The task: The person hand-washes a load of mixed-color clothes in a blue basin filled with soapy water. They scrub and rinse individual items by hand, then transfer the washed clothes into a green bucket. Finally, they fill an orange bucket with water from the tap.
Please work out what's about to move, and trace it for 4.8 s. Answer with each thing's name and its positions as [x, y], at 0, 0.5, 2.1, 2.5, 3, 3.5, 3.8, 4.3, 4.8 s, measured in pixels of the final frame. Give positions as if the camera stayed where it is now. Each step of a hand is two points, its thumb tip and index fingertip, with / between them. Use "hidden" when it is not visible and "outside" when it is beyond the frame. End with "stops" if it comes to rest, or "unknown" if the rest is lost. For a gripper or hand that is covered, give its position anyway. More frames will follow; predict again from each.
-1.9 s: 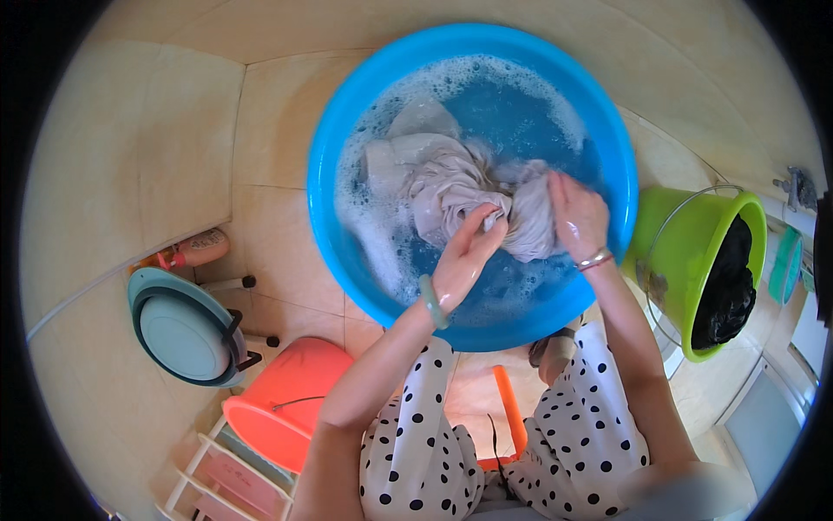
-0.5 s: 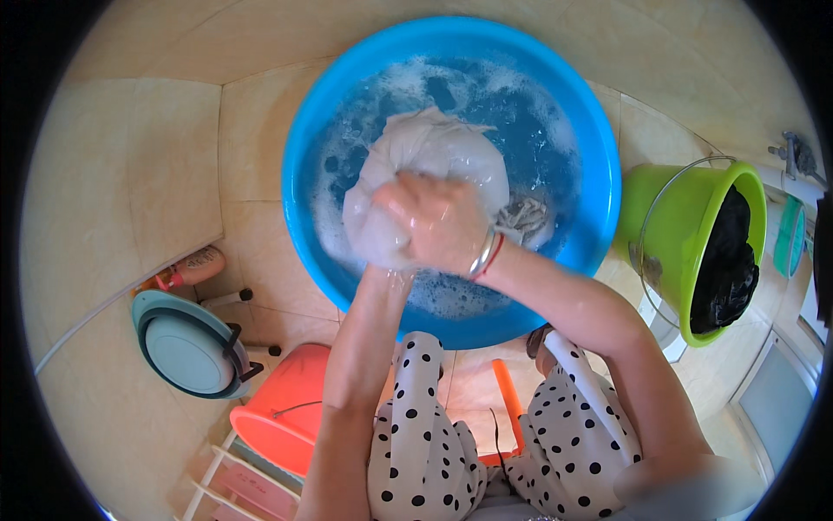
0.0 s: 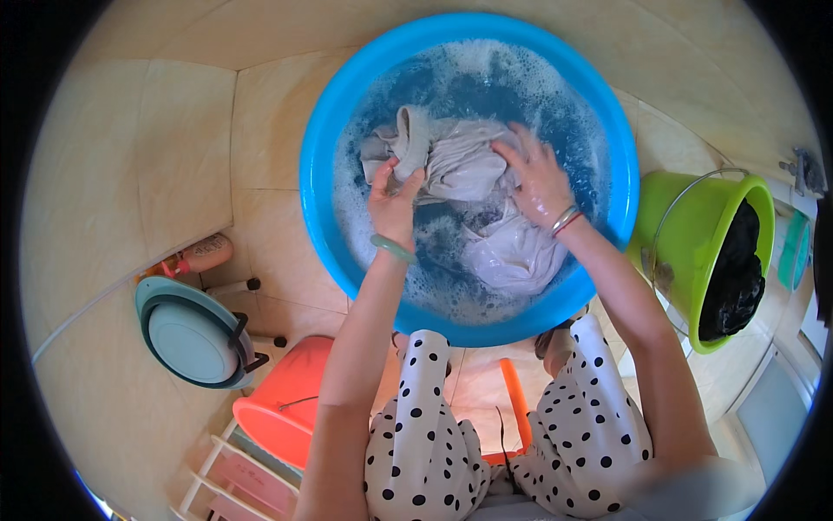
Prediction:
pale grey garment: [469, 182] [457, 179] [456, 188] [488, 150] [482, 177] [478, 193] [493, 191] [527, 298] [573, 231]
left hand: [415, 172]/[395, 158] [415, 127]/[459, 116] [425, 125]/[465, 125] [432, 154]/[462, 140] [432, 148]/[452, 134] [412, 147]/[383, 146] [416, 162]/[380, 165] [379, 218]/[480, 155] [449, 213]/[481, 182]
right hand: [511, 173]/[500, 144] [462, 227]/[448, 183] [453, 191]/[453, 181] [385, 257]/[404, 243] [499, 117]/[509, 102] [532, 173]/[544, 146] [551, 160]/[543, 117] outside [794, 308]/[776, 82]

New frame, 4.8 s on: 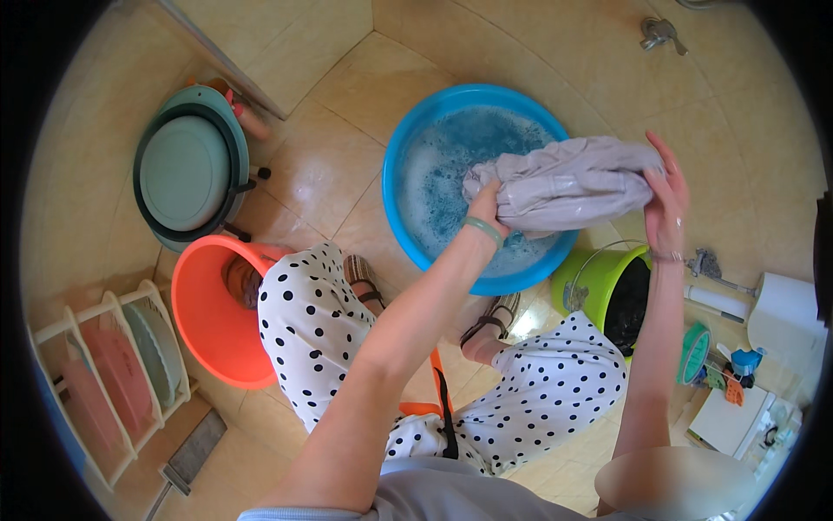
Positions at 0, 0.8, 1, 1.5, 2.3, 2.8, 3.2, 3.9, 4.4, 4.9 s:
pale grey garment: [570, 185] [545, 215] [533, 208] [513, 202] [536, 146] [523, 174] [514, 167] [489, 163] [646, 230] [649, 299]
left hand: [502, 175]/[517, 173] [524, 222]/[516, 209] [527, 234]/[522, 202] [491, 210]/[491, 184] [529, 114]/[549, 120] [512, 140]/[542, 147] [512, 156]/[513, 155] [473, 141]/[478, 139] [640, 216]/[643, 223] [642, 319]/[651, 283]
right hand: [646, 175]/[645, 141] [547, 186]/[537, 175] [552, 167]/[543, 156] [523, 157]/[534, 151] [585, 147]/[568, 132] [587, 162]/[544, 137] [526, 137]/[535, 123] [512, 134]/[515, 124] [669, 227]/[663, 205] [661, 302]/[666, 303]

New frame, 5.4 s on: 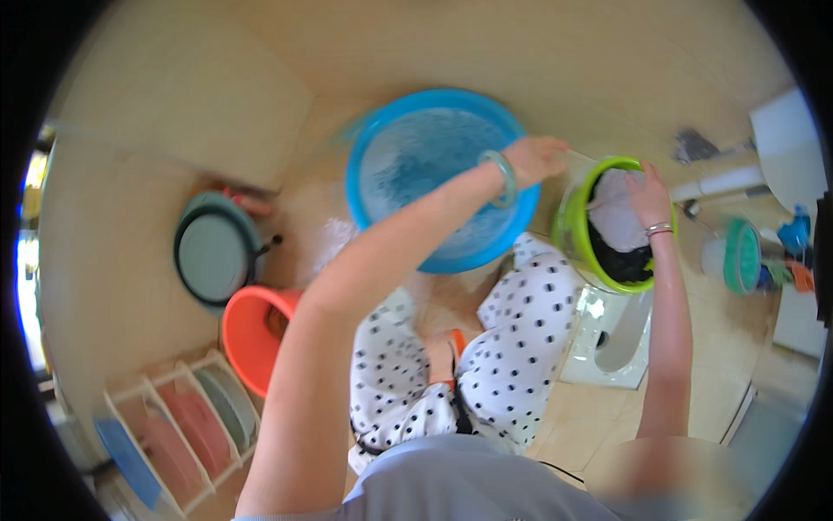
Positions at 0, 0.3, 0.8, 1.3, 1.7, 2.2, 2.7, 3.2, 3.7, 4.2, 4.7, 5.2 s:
orange bucket: [256, 339] [256, 339] [277, 336] [278, 261] [331, 199] [350, 179] [368, 164] [346, 137] [342, 88] [377, 64] [374, 75] [362, 80]
left hand: [560, 172]/[556, 148] [257, 254]/[259, 240] [261, 374]/[258, 372] [229, 231]/[227, 237] [381, 120]/[370, 127] [428, 125]/[416, 130] [466, 133]/[451, 138] [443, 96]/[428, 97] [277, 80]/[259, 81] [341, 100]/[318, 92] [349, 110]/[330, 97] [334, 120]/[317, 106]
right hand: [617, 178]/[632, 163] [351, 209]/[357, 198] [312, 302]/[313, 285] [351, 223]/[349, 213] [397, 218]/[392, 223] [398, 226]/[399, 233] [397, 224]/[398, 231] [376, 199]/[372, 204] [435, 107]/[438, 100] outside outside [486, 49]/[501, 51]

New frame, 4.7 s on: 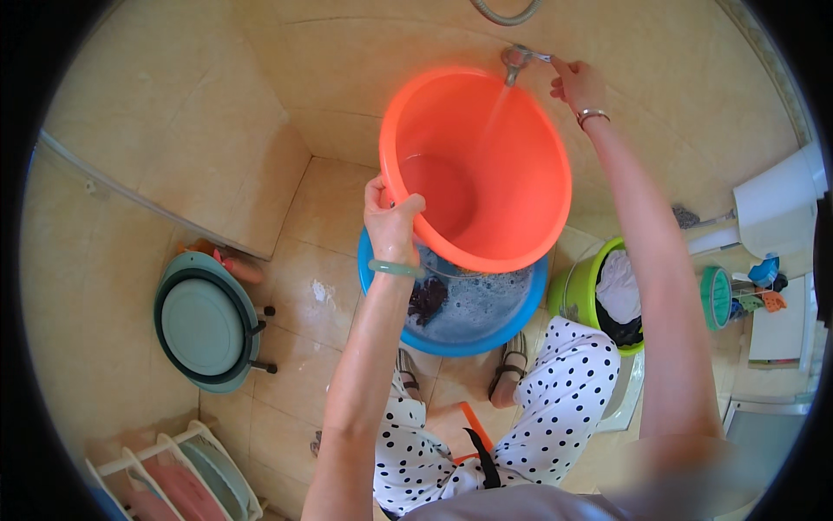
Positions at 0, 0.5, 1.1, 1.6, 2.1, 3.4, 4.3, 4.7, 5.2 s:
orange bucket: [474, 171] [459, 172] [470, 165] [474, 162] [475, 162] [445, 210] [460, 256] [339, 250] [294, 313]
metal tap handle: [528, 55] [507, 56] stops
left hand: [423, 196]/[399, 175] [402, 203]/[380, 181] [381, 185]/[352, 179] [448, 207]/[442, 213] [456, 219]/[456, 208] [407, 276]/[408, 255] [391, 344]/[391, 312] [285, 338]/[281, 309] [266, 371]/[267, 353]
right hand: [548, 63]/[551, 75] [541, 141]/[545, 139] [549, 170]/[549, 166] [554, 178]/[555, 174] [559, 151]/[563, 149] [449, 166]/[447, 173] [456, 225]/[450, 208] [318, 300]/[318, 298] [338, 233]/[321, 202]

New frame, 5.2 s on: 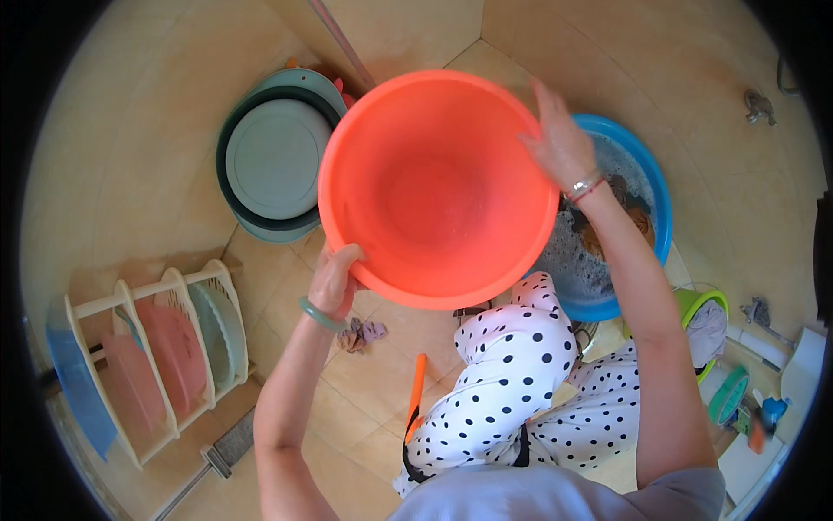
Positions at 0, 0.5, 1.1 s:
orange bucket: [437, 190] [437, 213] [426, 206]
left hand: [363, 247]/[367, 223] [390, 231]/[383, 202] [469, 222]/[456, 202]
right hand: [531, 129]/[530, 86] [500, 173]/[503, 149] [487, 175]/[489, 154]

